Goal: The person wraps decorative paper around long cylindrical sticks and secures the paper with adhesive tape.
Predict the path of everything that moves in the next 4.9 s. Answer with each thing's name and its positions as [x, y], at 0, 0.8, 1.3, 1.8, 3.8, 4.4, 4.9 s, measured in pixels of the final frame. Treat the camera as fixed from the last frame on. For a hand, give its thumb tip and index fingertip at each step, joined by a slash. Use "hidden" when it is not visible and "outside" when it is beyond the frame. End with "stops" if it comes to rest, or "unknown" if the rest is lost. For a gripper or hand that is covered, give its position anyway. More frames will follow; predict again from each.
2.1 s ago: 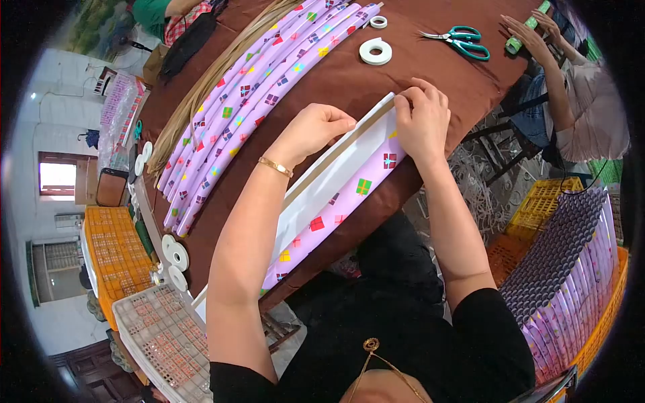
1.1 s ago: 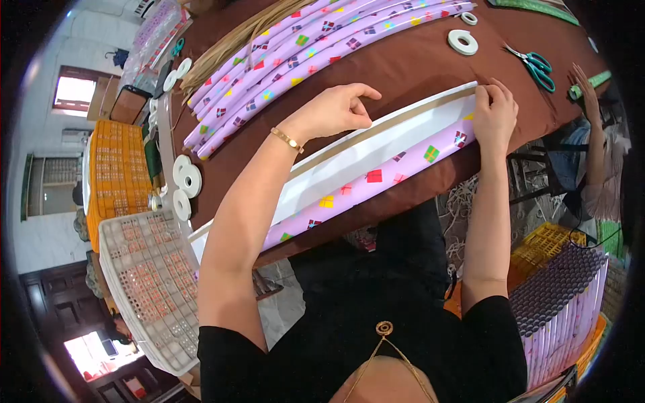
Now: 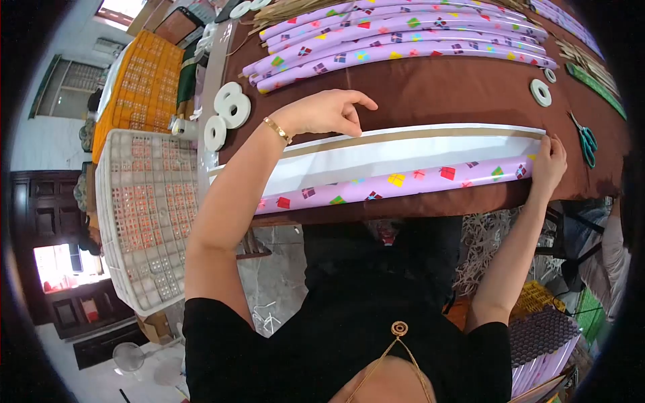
purple gift-print wrapping paper roll: [395, 177] [390, 183] [389, 184] [389, 185] [405, 177] [412, 181] [416, 182]
long brown paper strip: [387, 137] [372, 139] [370, 140] [363, 141] [355, 142] stops
left hand: [358, 134]/[372, 111] [327, 136]/[340, 115] [326, 138]/[339, 117] [300, 147]/[313, 125] [251, 167]/[259, 137] [250, 167]/[255, 142] [249, 165]/[253, 144]
right hand: [546, 135]/[549, 137] [548, 135]/[553, 134] [548, 135]/[554, 134] [550, 135]/[555, 134] [556, 130]/[556, 127] [560, 132]/[562, 131] [561, 134]/[562, 135]

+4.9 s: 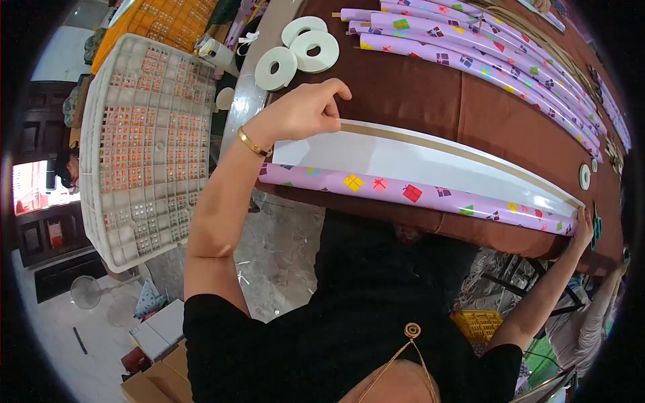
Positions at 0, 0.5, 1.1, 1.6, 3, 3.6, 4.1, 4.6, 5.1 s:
purple gift-print wrapping paper roll: [441, 189] [440, 179] [436, 178] [488, 188] [459, 196] [522, 203] [493, 190] [469, 174] [520, 194]
long brown paper strip: [447, 148] [440, 145] [449, 135] [479, 136] [472, 155] [519, 170] [500, 159] [476, 149] [517, 161]
left hand: [335, 124]/[344, 99] [276, 128]/[289, 92] [252, 113]/[252, 94] [427, 190]/[444, 158] [416, 207]/[428, 185] [424, 189]/[435, 177] [444, 186]/[444, 175] [441, 168]/[445, 163] [433, 161]/[452, 157]
right hand: [581, 207]/[581, 207] [579, 203]/[577, 204] [579, 203]/[580, 203] [580, 202]/[580, 205] [531, 226]/[539, 202] [545, 217]/[552, 211] [573, 208]/[577, 209] [553, 219]/[556, 211] [550, 216]/[557, 211]

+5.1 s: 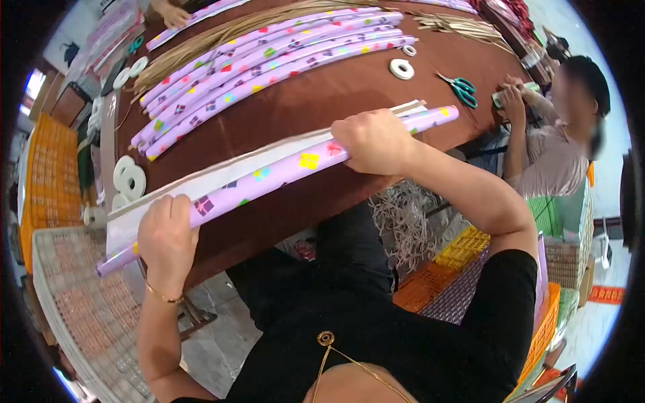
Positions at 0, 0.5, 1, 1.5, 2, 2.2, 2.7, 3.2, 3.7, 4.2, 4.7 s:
purple gift-print wrapping paper roll: [274, 173] [284, 177] [252, 211] [235, 194] [231, 192] [267, 183] [289, 168] [267, 188] [262, 220] [259, 213] [295, 188]
long brown paper strip: [264, 150] [271, 145] [251, 170] [250, 151] [262, 145] [263, 160] [276, 146] [260, 146] [264, 163] [266, 164] [272, 163]
left hand: [193, 217]/[187, 210] [220, 217]/[214, 210] [239, 229]/[232, 219] [224, 205]/[218, 206] [220, 201]/[216, 198] [227, 209]/[223, 202] [239, 211]/[226, 200] [235, 207]/[230, 205] [273, 231]/[250, 220] [271, 229]/[251, 218] [272, 214]/[257, 190]
right hand: [348, 149]/[349, 139] [323, 164]/[322, 151] [330, 175]/[323, 168] [326, 145]/[321, 141] [329, 154]/[322, 144] [318, 164]/[312, 148] [320, 160]/[321, 150] [319, 173]/[323, 154] [321, 205]/[322, 179] [319, 202]/[317, 176] [316, 198]/[314, 175]

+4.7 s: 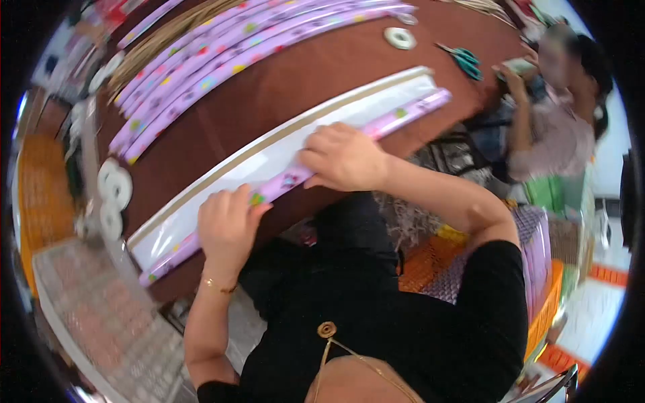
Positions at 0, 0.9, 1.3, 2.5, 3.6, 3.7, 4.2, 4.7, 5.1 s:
purple gift-print wrapping paper roll: [290, 177] [247, 201] [260, 195] [264, 195] [262, 189] [264, 187] [293, 168] [318, 153] [327, 148]
long brown paper strip: [270, 139] [270, 139] [270, 139] [270, 139] [271, 165] [273, 164] [285, 156] stops
left hand: [267, 208]/[247, 184] [114, 305]/[114, 286] [157, 267]/[125, 260] [233, 232]/[223, 213] [254, 211]/[244, 193] stops
right hand: [314, 186]/[311, 161] [310, 176]/[294, 157] [309, 178]/[297, 157] [308, 184]/[307, 156] [287, 190]/[283, 144] [297, 181]/[294, 137] [352, 143]/[350, 107] [400, 106]/[400, 83] [421, 91]/[420, 76]

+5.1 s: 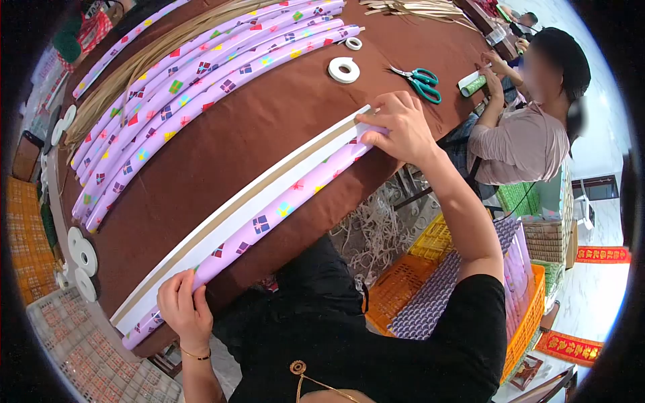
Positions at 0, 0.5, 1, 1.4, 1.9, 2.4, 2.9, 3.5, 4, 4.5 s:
purple gift-print wrapping paper roll: [257, 226] [254, 227] [199, 272] [195, 275] [197, 279] [213, 268] [174, 308] [173, 309] [188, 288] [180, 289]
long brown paper strip: [240, 199] [233, 217] stops
left hand: [198, 285]/[189, 271] [198, 285]/[189, 272] [196, 289]/[182, 276] [196, 291]/[177, 278] [199, 297]/[181, 287] [108, 374]/[105, 365] [117, 366]/[115, 350] [117, 367]/[116, 348] [176, 320]/[158, 310] [169, 316]/[152, 305]
right hand: [363, 139]/[363, 118] [400, 113]/[399, 99] [276, 224]/[257, 204] [271, 216]/[259, 200] [262, 226]/[260, 197] [265, 227]/[265, 199] [263, 227]/[261, 201] [256, 232]/[251, 208] [250, 241]/[242, 216] [241, 236]/[250, 210]

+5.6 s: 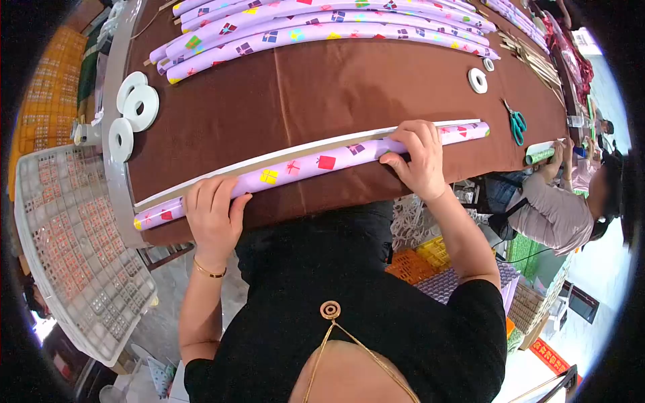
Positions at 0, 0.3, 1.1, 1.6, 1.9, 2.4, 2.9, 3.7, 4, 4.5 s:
purple gift-print wrapping paper roll: [314, 163] [310, 165] [302, 160] [303, 160] [302, 157] [303, 138] [298, 143] [311, 144] [338, 124] [374, 121]
left hand: [245, 195]/[233, 180] [245, 194]/[233, 179] [250, 192]/[245, 171] [252, 190]/[248, 171] [251, 185]/[247, 166] [251, 165]/[241, 138] [261, 176]/[251, 173] [288, 176]/[272, 173] [280, 185]/[269, 178] [266, 216]/[258, 204]
right hand: [379, 159]/[397, 136] [380, 157]/[395, 136] [381, 147]/[389, 129] [386, 151]/[387, 132] [385, 148]/[385, 127] [389, 115]/[383, 99] [359, 158]/[349, 151] [314, 149]/[313, 113] [341, 126]/[337, 97] [437, 83]/[423, 66]

